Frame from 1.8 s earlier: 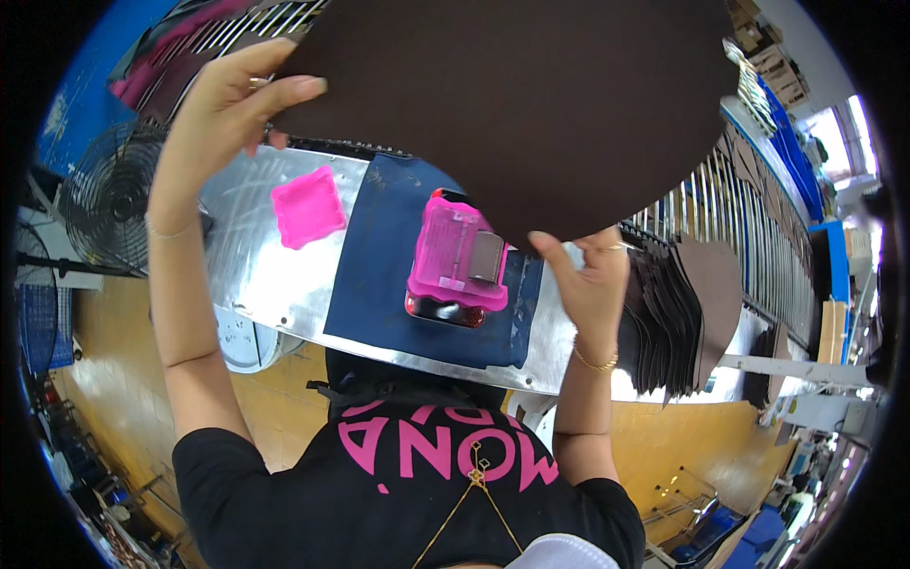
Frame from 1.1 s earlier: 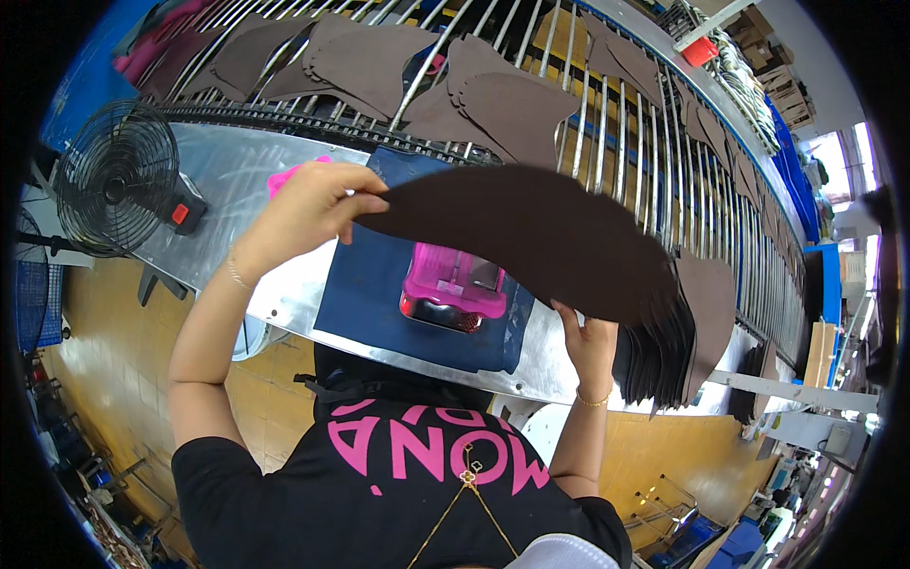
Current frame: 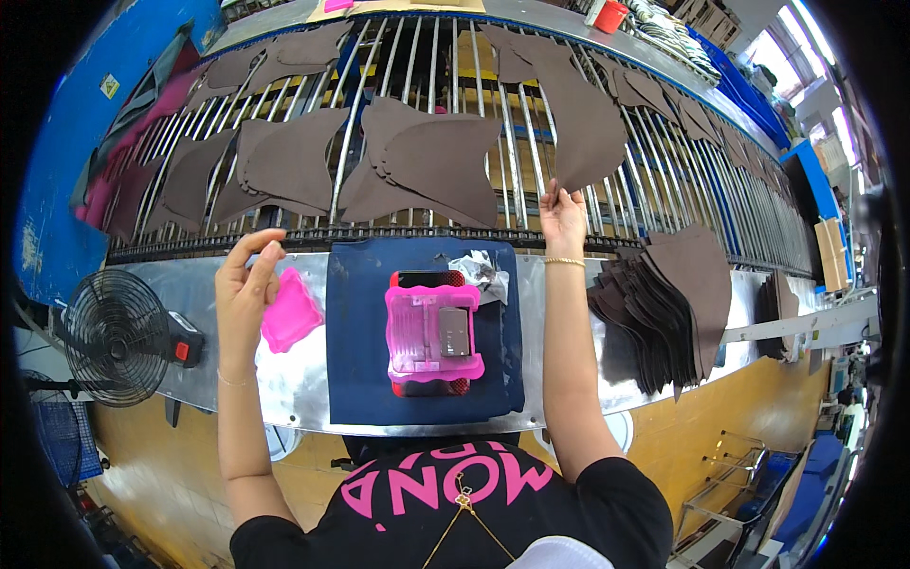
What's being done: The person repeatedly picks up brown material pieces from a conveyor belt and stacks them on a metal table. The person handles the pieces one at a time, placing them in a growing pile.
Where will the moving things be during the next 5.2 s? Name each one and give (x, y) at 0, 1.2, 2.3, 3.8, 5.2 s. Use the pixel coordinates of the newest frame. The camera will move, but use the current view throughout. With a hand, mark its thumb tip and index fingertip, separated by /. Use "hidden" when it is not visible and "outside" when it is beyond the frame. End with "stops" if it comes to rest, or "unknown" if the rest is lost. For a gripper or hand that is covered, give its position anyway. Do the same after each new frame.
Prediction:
brown leather piece: (583, 121) (489, 134) stops
brown leather piece: (695, 277) (695, 273) (408, 207) (548, 174) (521, 180)
left hand: (273, 248)/(282, 236) (301, 246)/(312, 238) (233, 288)/(232, 284) (264, 262)/(251, 226) (305, 258)/(263, 201)
right hand: (560, 189)/(570, 183) (710, 332)/(727, 340) (465, 312)/(471, 305) (602, 190)/(605, 184) (718, 325)/(730, 333)

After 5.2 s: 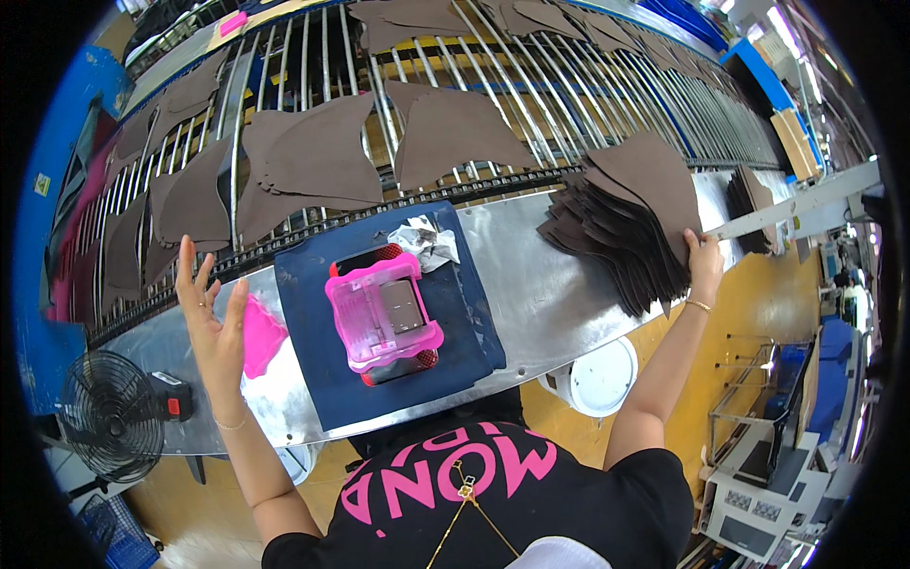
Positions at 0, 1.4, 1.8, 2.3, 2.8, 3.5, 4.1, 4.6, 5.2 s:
brown leather piece: (651, 182) (308, 181) (316, 209) (531, 265) (570, 173) (418, 100) (410, 125) stops
brown leather piece: hidden (645, 178) (645, 178) (645, 178) (645, 178) (645, 178) (645, 178) (651, 182) (429, 119)
left hand: (241, 279)/(189, 239) (167, 321)/(170, 303) (209, 347)/(210, 340) (368, 307)/(366, 296) (474, 91)/(472, 81) (235, 196)/(195, 137) (208, 279)/(182, 243) (216, 270)/(194, 235) (298, 249)/(279, 209)
right hand: (692, 231)/(707, 236) (411, 278)/(414, 262) (426, 284)/(425, 276) (562, 281)/(566, 270) (659, 222)/(667, 201) (456, 126)/(461, 121) (661, 191)/(666, 197) (681, 240)/(701, 245) (581, 201)/(574, 183)

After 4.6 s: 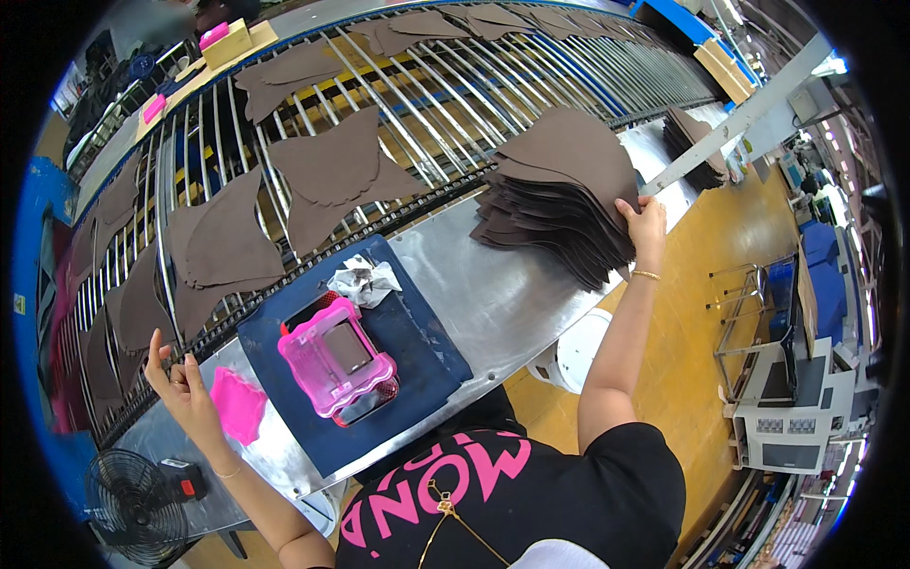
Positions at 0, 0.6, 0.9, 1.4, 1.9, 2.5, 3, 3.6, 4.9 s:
brown leather piece: (572, 154) (306, 174) (228, 265) (325, 289) (514, 218) (337, 125) (325, 170) (315, 182) (315, 182)
brown leather piece: hidden (568, 155) (568, 155) (568, 155) (568, 155) (568, 155) (568, 155) (577, 153) (227, 272)
left hand: (185, 357)/(157, 330) (238, 323)/(216, 291) (158, 409)/(154, 396) (240, 394)/(239, 390) (387, 339)/(374, 327) (298, 162)/(286, 140) (311, 193)/(299, 186) (231, 234)/(229, 220) (163, 421)/(162, 411)
right hand: (620, 200)/(643, 198) (466, 206)/(458, 189) (349, 322)/(344, 301) (425, 295)/(419, 288) (606, 233)/(604, 224) (624, 202)/(641, 196) (614, 204)/(636, 201) (613, 201)/(644, 201) (355, 323)/(351, 315)

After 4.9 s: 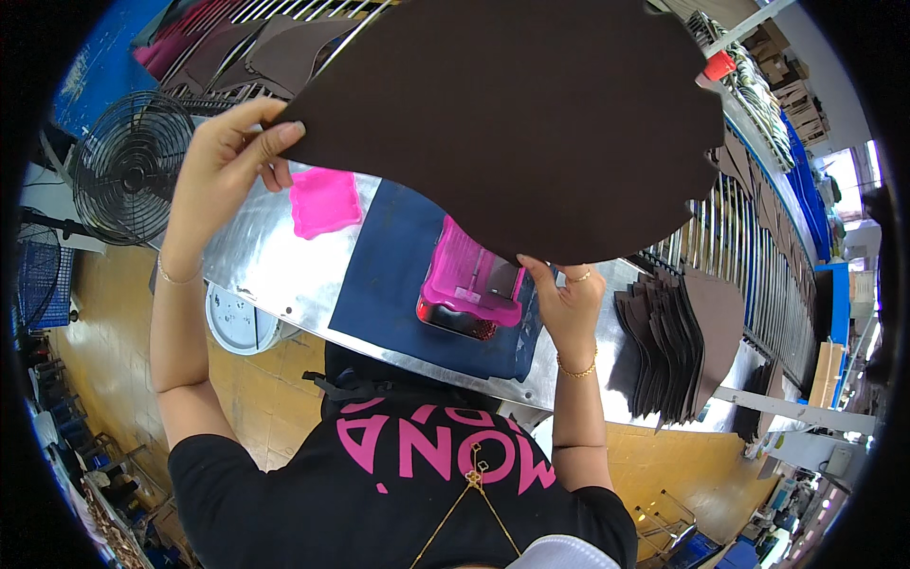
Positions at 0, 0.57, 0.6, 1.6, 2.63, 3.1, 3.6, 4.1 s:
brown leather piece: (519, 121) (623, 331) (635, 334) outside outside stops
brown leather piece: (715, 316) (715, 316) (715, 316) (715, 316) (715, 316) (715, 316) (715, 324) (764, 242)
left hand: (296, 134)/(302, 127) (487, 266)/(491, 255) (501, 271)/(504, 261) (300, 135)/(301, 121) (296, 146)/(296, 134) (266, 134)/(264, 116) (293, 130)/(291, 107) (470, 160)/(480, 122)
right hand: (526, 262)/(532, 254) (623, 370)/(627, 361) (636, 376)/(640, 367) outside (449, 1)/outside (721, 352)/(731, 358) (702, 380)/(713, 395) (764, 348)/(762, 337)

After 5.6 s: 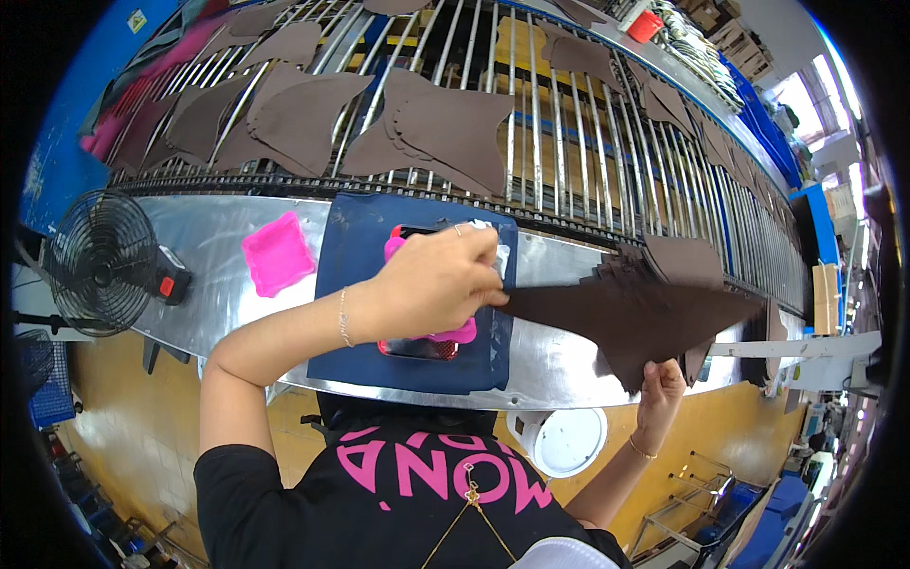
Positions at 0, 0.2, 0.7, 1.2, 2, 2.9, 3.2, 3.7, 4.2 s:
brown leather piece: (640, 316) (627, 200) (571, 154) (500, 108) stops
brown leather piece: (687, 260) (687, 260) (687, 260) (687, 260) (711, 284) (437, 159) (468, 255) (636, 272) (558, 160)
left hand: (493, 297)/(490, 286) (459, 210)/(462, 182) (251, 213)/(254, 193) (312, 188)/(321, 173) (355, 222)/(367, 202) (213, 223)/(216, 222) (327, 255)/(327, 251) (478, 275)/(484, 256) (288, 211)/(286, 176)
right hand: (646, 366)/(649, 362) (623, 306)/(633, 291) (554, 181)/(556, 177) (705, 334)/(709, 342) (720, 334)/(725, 335) (461, 280)/(468, 269) (529, 313)/(531, 303) (673, 308)/(674, 295) (609, 196)/(613, 190)

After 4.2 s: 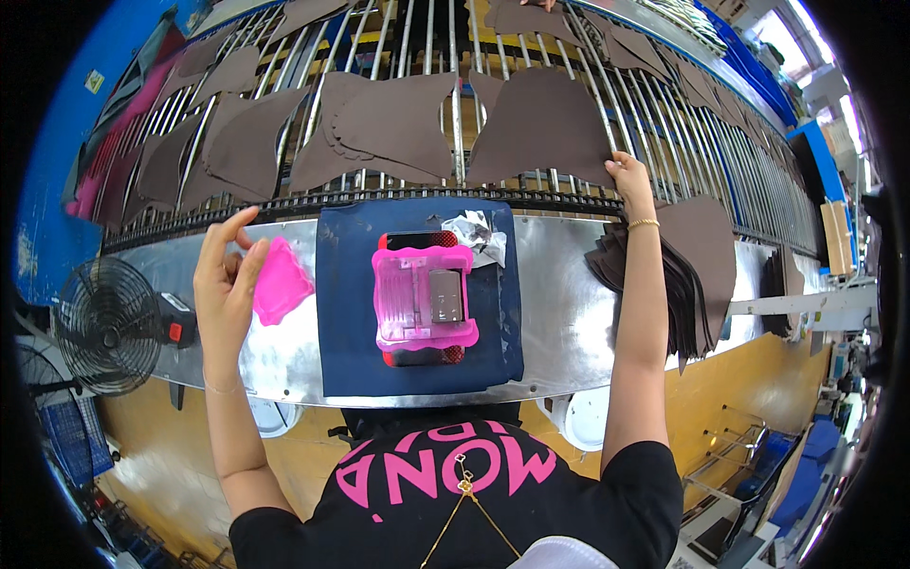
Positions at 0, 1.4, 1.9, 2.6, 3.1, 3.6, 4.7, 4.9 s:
brown leather piece: (543, 131) (514, 137) stops
brown leather piece: (701, 249) (699, 245) (727, 214) (327, 184) (490, 256) (668, 266) (503, 110) (497, 100)
left hand: (266, 246)/(256, 211) (288, 238)/(284, 202) (312, 228)/(313, 190) (201, 265)/(207, 240) (341, 275)/(340, 268) (516, 253)/(508, 245) (324, 196)/(302, 129) (371, 227)/(394, 199)
right hand: (603, 161)/(606, 154) (708, 306)/(726, 320) (745, 273)/(747, 276) (445, 279)/(452, 264) (540, 299)/(546, 289) (681, 321)/(685, 327) (544, 128)/(554, 133) (482, 277)/(486, 239)

